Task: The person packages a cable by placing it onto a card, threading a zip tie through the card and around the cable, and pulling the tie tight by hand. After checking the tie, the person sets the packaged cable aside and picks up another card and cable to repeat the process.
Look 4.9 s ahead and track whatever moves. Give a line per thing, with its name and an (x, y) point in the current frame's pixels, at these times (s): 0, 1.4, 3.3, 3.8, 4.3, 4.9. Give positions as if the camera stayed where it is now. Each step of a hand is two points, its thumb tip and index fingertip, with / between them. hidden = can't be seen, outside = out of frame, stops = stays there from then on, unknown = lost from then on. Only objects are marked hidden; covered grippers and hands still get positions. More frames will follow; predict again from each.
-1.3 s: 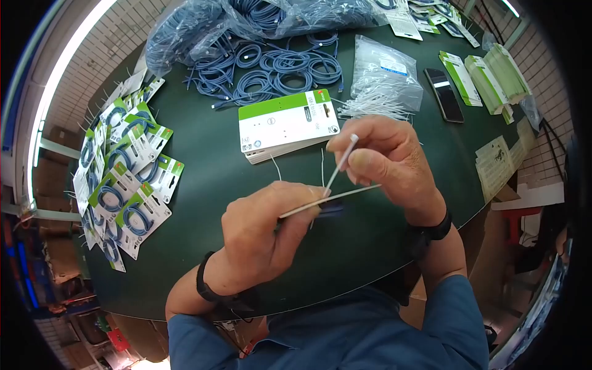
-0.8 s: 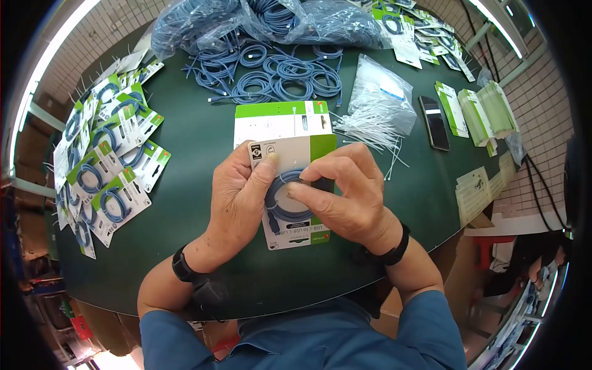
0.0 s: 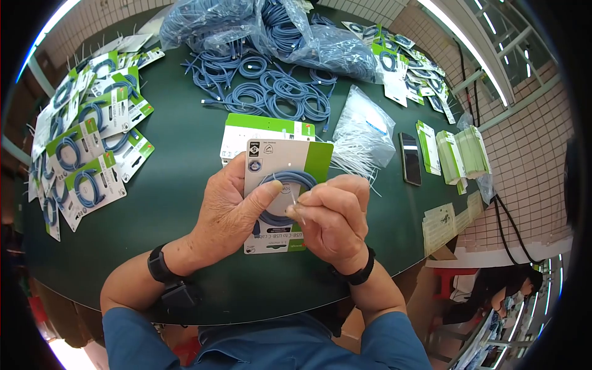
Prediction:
green and white packaging card: (285, 196) (289, 205) (287, 205) (284, 206) (285, 206) (293, 212)
coiled blue cable: (286, 198) (287, 209) (286, 210) (283, 213) (283, 213) (290, 218)
white zip tie: (296, 203) (316, 200) (298, 208) (301, 203) (297, 204) (304, 208)
left hand: (277, 184)/(281, 158) (283, 197)/(289, 175) (283, 198)/(289, 176) (286, 205)/(288, 180) (283, 203)/(286, 177) (289, 209)/(292, 180)
right hand: (294, 203)/(299, 209) (297, 205)/(310, 199) (300, 202)/(303, 202) (303, 194)/(302, 187) (300, 196)/(298, 193) (349, 164)/(346, 154)

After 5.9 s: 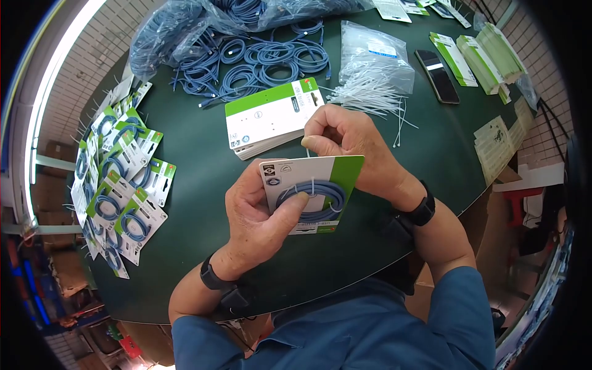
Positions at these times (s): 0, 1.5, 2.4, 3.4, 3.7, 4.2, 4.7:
green and white packaging card: (310, 194) (284, 181) (303, 142) (308, 140) (292, 161) (66, 171) hidden
coiled blue cable: (310, 201) (283, 176) (303, 135) (309, 135) (292, 153) (59, 175) hidden
white zip tie: (311, 180) (280, 148) (292, 106) (302, 105) (275, 130) (51, 187) hidden
left hand: (306, 194)/(295, 167) (278, 155)/(265, 132) (296, 179)/(305, 159) (294, 182)/(276, 142) (282, 192)/(274, 162) (80, 192)/(82, 180) (151, 157)/(152, 143)
right hand: (307, 143)/(314, 142) (297, 152)/(287, 136) (319, 121)/(315, 112) (332, 124)/(324, 115) (323, 139)/(307, 121) (314, 130)/(301, 128) (303, 143)/(294, 141)

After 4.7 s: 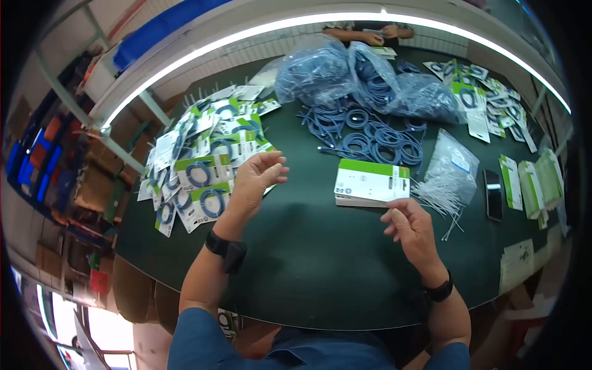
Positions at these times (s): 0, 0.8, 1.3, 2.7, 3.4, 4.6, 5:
coiled blue cable: (356, 145) (352, 142) (365, 142) (415, 190) (386, 205) (360, 220) (365, 226)
left hand: (281, 164)/(282, 155) (349, 155)/(348, 149) (359, 147)/(356, 136) (386, 229)/(394, 211) (333, 188)/(357, 180) (361, 223)/(367, 211) (366, 224)/(375, 212)
right hand: (394, 210)/(387, 207) (392, 213)/(386, 212) (393, 211)/(384, 214) (433, 195)/(422, 180) (399, 206)/(387, 189) (366, 233)/(363, 246) (368, 230)/(365, 230)

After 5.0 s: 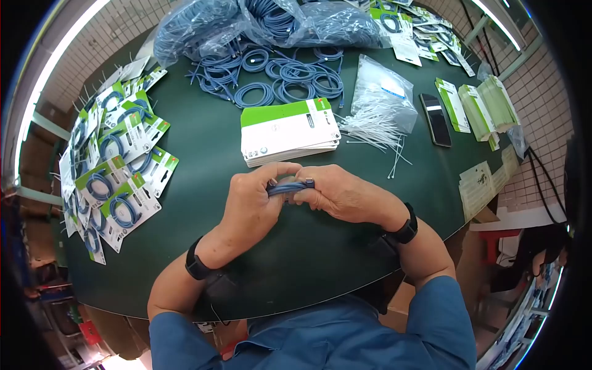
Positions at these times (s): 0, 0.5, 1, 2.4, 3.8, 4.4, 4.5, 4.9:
green and white packaging card: (289, 127) (289, 127) (289, 127) (289, 127) (290, 128) (286, 124) (286, 129) (293, 189)
coiled blue cable: (290, 188) (296, 166) (319, 139) (314, 192) (358, 120) (371, 113) (378, 111) (317, 155)
left hand: (290, 186)/(297, 169) (288, 165)/(267, 110) (347, 189)/(355, 127) (309, 228)/(329, 222) (295, 154)/(302, 107) (278, 131)/(293, 111) (280, 147)/(297, 131) (290, 201)/(296, 191)
right hand: (293, 195)/(291, 194) (312, 174)/(306, 183) (336, 143)/(325, 155) (336, 232)/(333, 211) (361, 152)/(360, 139) (367, 150)/(372, 136) (371, 151)/(379, 136) (319, 185)/(322, 176)

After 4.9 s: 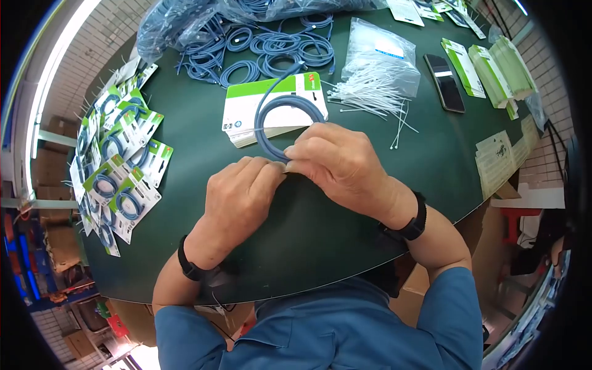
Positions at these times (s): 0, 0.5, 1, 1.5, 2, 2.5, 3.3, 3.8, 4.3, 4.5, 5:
green and white packaging card: (283, 166) (263, 173) (264, 171) (274, 156) (260, 165) (262, 168) (260, 151) (262, 153) (263, 150) (264, 152) (292, 218)
coiled blue cable: (289, 129) (290, 125) (275, 152) (276, 145) (263, 159) (265, 160) (255, 156) (252, 155) (249, 156) (249, 164) (308, 250)
white zip tie: hidden hidden hidden hidden hidden hidden hidden (345, 114) (339, 88) (337, 81) (337, 108)
left hand: (272, 180)/(276, 170) (272, 203)/(279, 186) (264, 195)/(276, 182) (276, 184)/(284, 163) (257, 156)/(258, 143) (257, 155)/(262, 149) (246, 153)/(249, 142) (244, 150)/(244, 139) (242, 151)/(241, 140) (242, 160)/(239, 150) (277, 226)/(273, 211)
right hand: (296, 162)/(295, 152) (293, 162)/(294, 152) (292, 187)/(286, 177) (292, 182)/(287, 170) (278, 194)/(267, 180) (279, 198)/(267, 182) (282, 185)/(272, 176) (350, 113)/(352, 107) (351, 96)/(356, 93) (354, 97)/(354, 90) (345, 129)/(347, 120)

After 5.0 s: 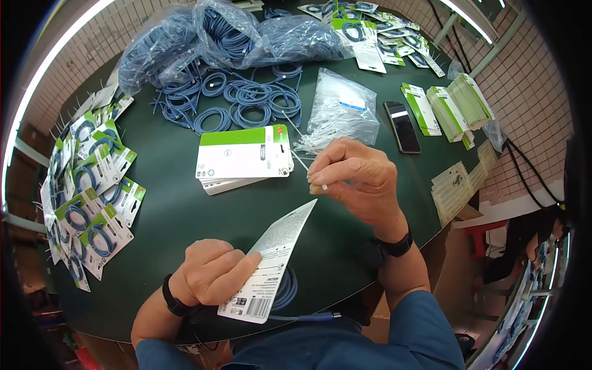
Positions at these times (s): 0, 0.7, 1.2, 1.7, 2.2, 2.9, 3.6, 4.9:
green and white packaging card: (269, 262) (285, 287) (285, 288) (286, 289) (286, 290) (253, 151) (254, 145) (266, 154)
coiled blue cable: (285, 289) hidden hidden hidden hidden (238, 161) (249, 157) (264, 164)
white zip tie: (307, 168) (292, 254) (286, 256) (282, 258) (286, 259) (254, 204) (254, 212) (275, 229)
left hand: (255, 269)/(252, 256) (267, 291)/(280, 279) (267, 291)/(280, 279) (268, 290)/(281, 279) (274, 286)/(284, 275) (232, 158)/(231, 149) (241, 154)/(241, 147) (255, 164)/(249, 150)
right hand: (314, 185)/(316, 179) (296, 260)/(303, 246) (291, 262)/(295, 247) (285, 262)/(291, 251) (285, 264)/(284, 255) (275, 208)/(262, 209) (265, 235)/(254, 237) (272, 202)/(270, 199)

